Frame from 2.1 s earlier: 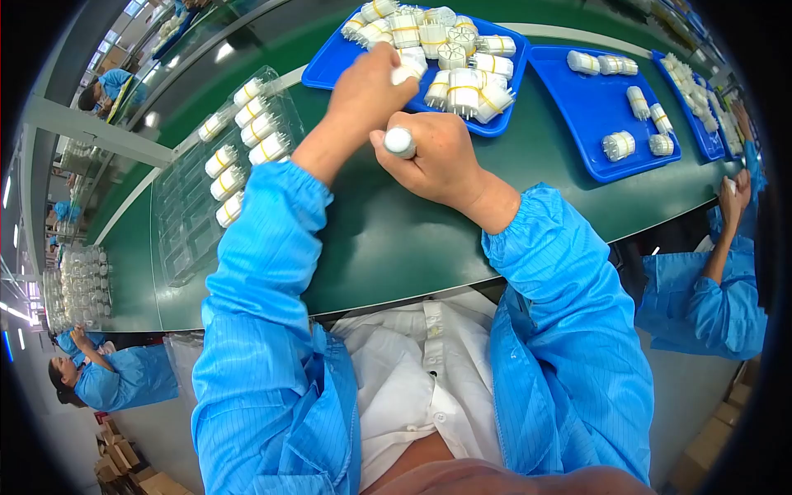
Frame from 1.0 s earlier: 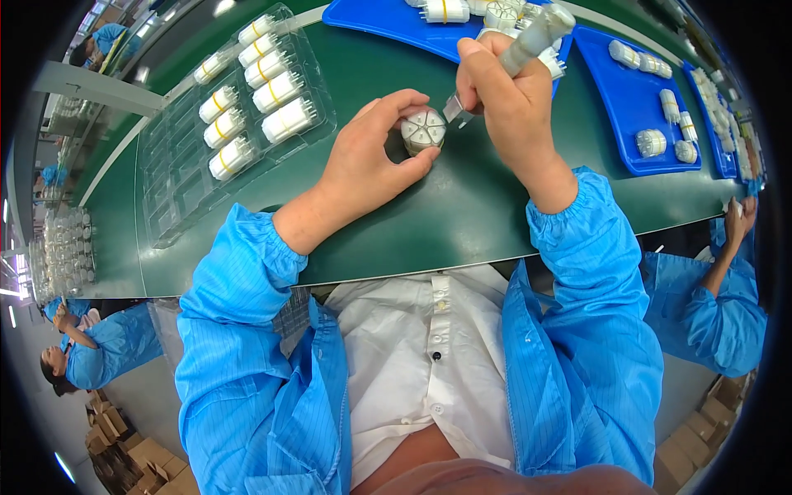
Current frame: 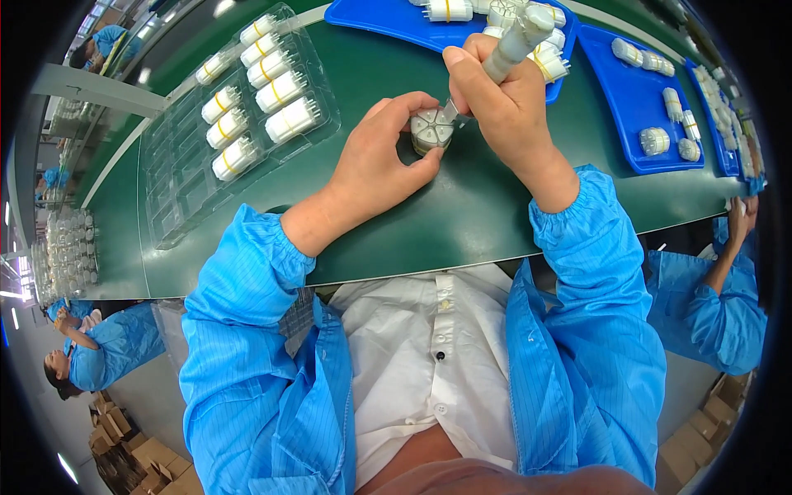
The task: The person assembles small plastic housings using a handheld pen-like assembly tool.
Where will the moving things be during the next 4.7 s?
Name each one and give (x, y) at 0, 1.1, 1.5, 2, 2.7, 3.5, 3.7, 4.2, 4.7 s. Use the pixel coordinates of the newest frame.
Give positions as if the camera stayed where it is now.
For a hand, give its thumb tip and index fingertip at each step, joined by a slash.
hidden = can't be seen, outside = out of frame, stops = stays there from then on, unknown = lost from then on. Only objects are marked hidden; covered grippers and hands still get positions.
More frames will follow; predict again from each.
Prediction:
pen-like assembly tool: (497, 67) (492, 66) (492, 70) (505, 66) (509, 68) (459, 81) (482, 79) (498, 65) (510, 68)
rubber-banded bundle of white housings: (431, 130) (434, 130) (437, 131) (440, 133) (262, 31) (216, 82) stops
rubber-banded bundle of white housings: (448, 9) (448, 9) (448, 9) (448, 9) (448, 9) (449, 9) (425, 16) (427, 130) (432, 131)
left hand: (437, 151)/(432, 102) (449, 154)/(431, 101) (450, 157)/(434, 95) (446, 158)/(430, 92) (274, 54)/(259, 16) (442, 18)/outside (421, 24)/outside (442, 157)/(431, 110) (439, 153)/(427, 99)
right hand: (450, 57)/(470, 90) (436, 64)/(456, 87) (440, 65)/(464, 92) (463, 52)/(481, 90) (461, 48)/(482, 90) (421, 90)/(434, 90) (434, 77)/(462, 98) (450, 54)/(469, 90) (465, 50)/(482, 89)

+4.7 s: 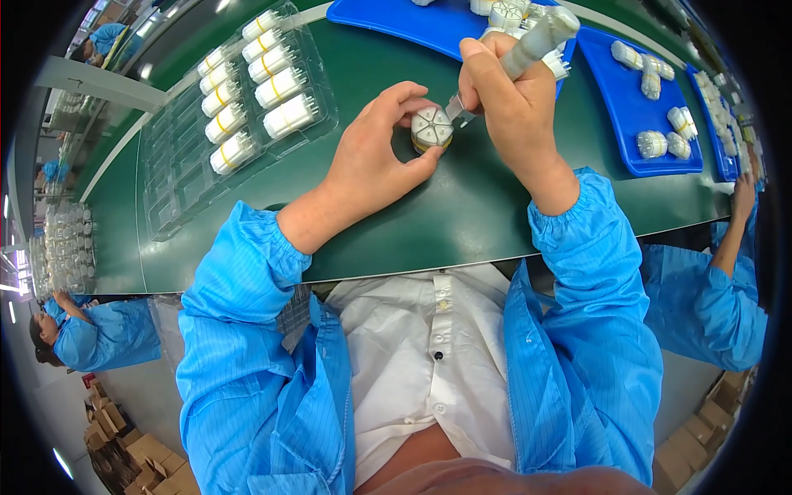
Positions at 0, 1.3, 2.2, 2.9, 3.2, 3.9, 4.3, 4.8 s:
pen-like assembly tool: (509, 67) (503, 68) (486, 76) (487, 74) (516, 68) (470, 88) (476, 78) (521, 67)
rubber-banded bundle of white housings: (431, 129) (435, 132) (432, 132) (427, 129) (292, 104) (217, 160) (189, 187) (189, 187)
left hand: (437, 151)/(426, 97) (442, 155)/(426, 95) (439, 155)/(428, 96) (442, 158)/(437, 101) (339, 114)/(315, 65) (229, 77)/(199, 62) outside (427, 154)/(420, 105)
right hand: (465, 48)/(481, 88) (457, 54)/(472, 91) (438, 69)/(457, 98) (436, 69)/(458, 93) (487, 38)/(491, 75) (421, 88)/(449, 114) (424, 80)/(447, 94) (471, 45)/(480, 84)

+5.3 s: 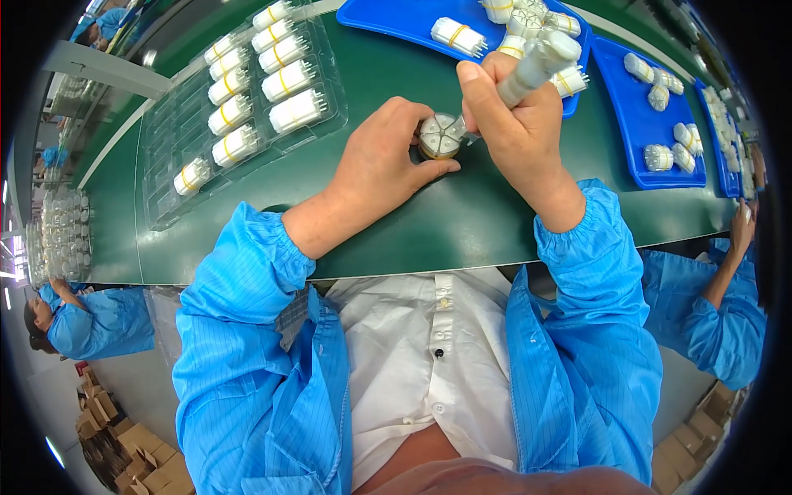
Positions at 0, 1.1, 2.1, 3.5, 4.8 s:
pen-like assembly tool: (515, 87) (535, 79) (499, 103) (519, 64) (489, 82)
rubber-banded bundle of white housings: (439, 136) (442, 137) (441, 137) (363, 143) (406, 150)
left hand: (451, 168)/(431, 120) (449, 159)/(438, 99) (454, 164)/(441, 97) (353, 117)/(376, 81) (414, 170)/(406, 123)
right hand: (463, 69)/(481, 111) (488, 54)/(499, 98) (443, 98)/(453, 106) (485, 41)/(492, 81) (440, 67)/(450, 103)

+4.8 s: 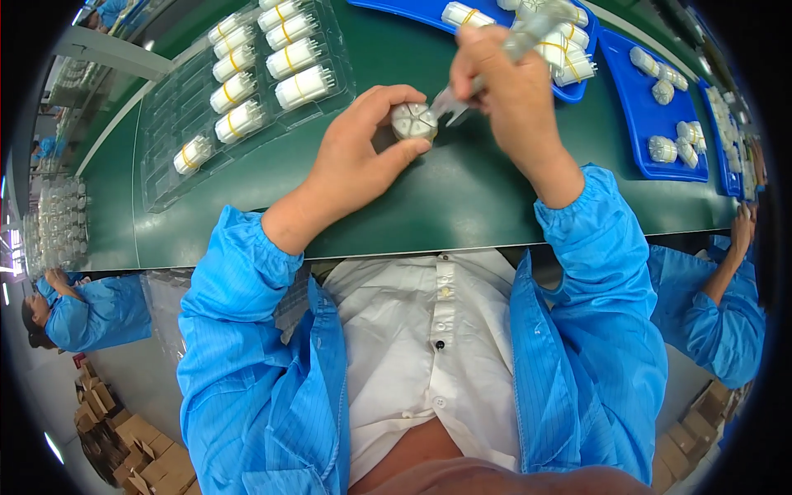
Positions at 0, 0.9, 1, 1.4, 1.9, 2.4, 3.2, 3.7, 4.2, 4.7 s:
pen-like assembly tool: (501, 58) (515, 61) (513, 66) (495, 65) (466, 89) (567, 52) (515, 69) (535, 59) (495, 62) (527, 56)
rubber-banded bundle of white housings: (415, 124) (279, 110) (157, 123) (155, 154) (155, 184) stops
rubber-banded bundle of white housings: (468, 17) (468, 17) (468, 17) (468, 17) (477, 25) (442, 112) (447, 116) stops
left hand: (420, 147)/(414, 99) (257, 115)/(261, 60) (168, 129)/(150, 104) (153, 167)/(145, 151) (458, 28)/(483, 14) (445, 140)/(448, 83) (455, 150)/(452, 94) (454, 138)/(450, 94) (455, 137)/(449, 88) (454, 137)/(445, 75)
right hand: (453, 41)/(460, 78) (479, 35)/(488, 77) (480, 37)/(489, 81) (448, 45)/(467, 86) (422, 84)/(458, 97) (528, 19)/(527, 67) (456, 54)/(479, 82) (493, 34)/(502, 74) (446, 58)/(478, 89) (477, 40)/(494, 81)

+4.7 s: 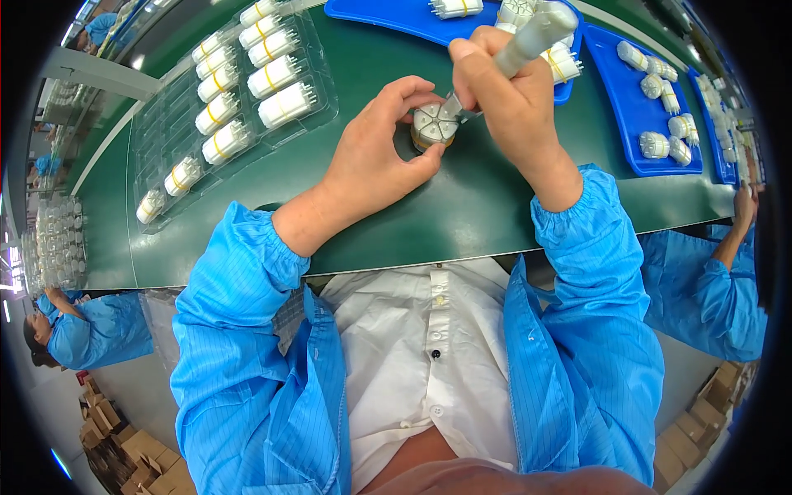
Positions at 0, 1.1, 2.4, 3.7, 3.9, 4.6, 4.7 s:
pen-like assembly tool: (507, 62) (487, 82) (479, 77) (506, 54) (505, 61) (484, 58) (480, 71)
rubber-banded bundle of white housings: (434, 126) (437, 127) (438, 129) (362, 106) (260, 120) hidden hidden
left hand: (439, 147)/(427, 85) (441, 151)/(429, 91) (443, 155)/(436, 82) (371, 90)/(383, 46) (283, 107)/(287, 69) (136, 129)/(137, 108) (200, 50)/(213, 25)
right hand: (456, 50)/(475, 90) (435, 73)/(464, 102) (423, 82)/(446, 98) (471, 29)/(484, 72) (469, 36)/(483, 77) (449, 44)/(467, 84) (434, 55)/(455, 92)

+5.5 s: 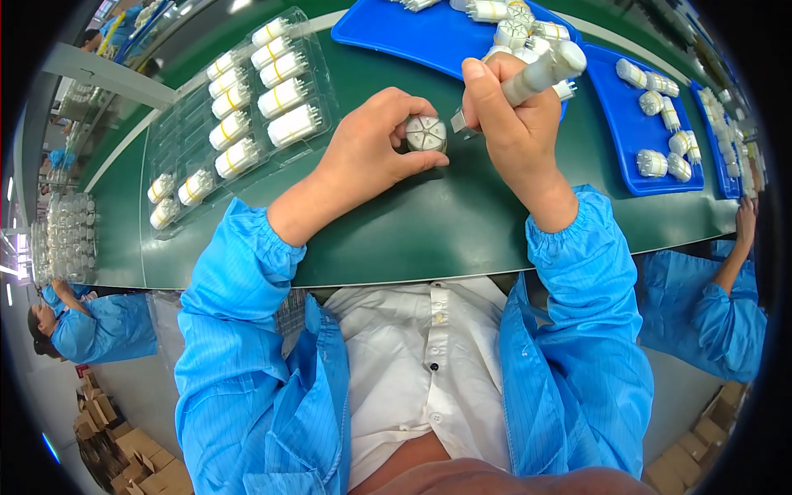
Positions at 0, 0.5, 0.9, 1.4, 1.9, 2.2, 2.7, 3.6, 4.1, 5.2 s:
pen-like assembly tool: (516, 89) (497, 85) (518, 79) (488, 100) (486, 99) (520, 79) (512, 83) (506, 79) (537, 70) (482, 95)
rubber-banded bundle of white housings: (424, 135) (434, 135) (435, 134) (435, 139) (438, 142) (440, 138) (437, 137) (439, 140) (431, 140) (189, 136)
left hand: (434, 160)/(431, 116) (447, 159)/(441, 113) (445, 156)/(438, 101) (442, 158)/(432, 115) (445, 157)/(433, 102) (447, 160)/(433, 103) (444, 159)/(429, 106) (440, 161)/(433, 101) (423, 135)/(436, 106) (176, 143)/(181, 114)
right hand: (465, 65)/(484, 105) (454, 64)/(466, 106) (471, 58)/(486, 101) (421, 100)/(451, 120) (434, 91)/(455, 109) (474, 61)/(488, 100) (471, 63)/(478, 104) (468, 61)/(483, 100) (499, 41)/(500, 85) (436, 80)/(458, 114)

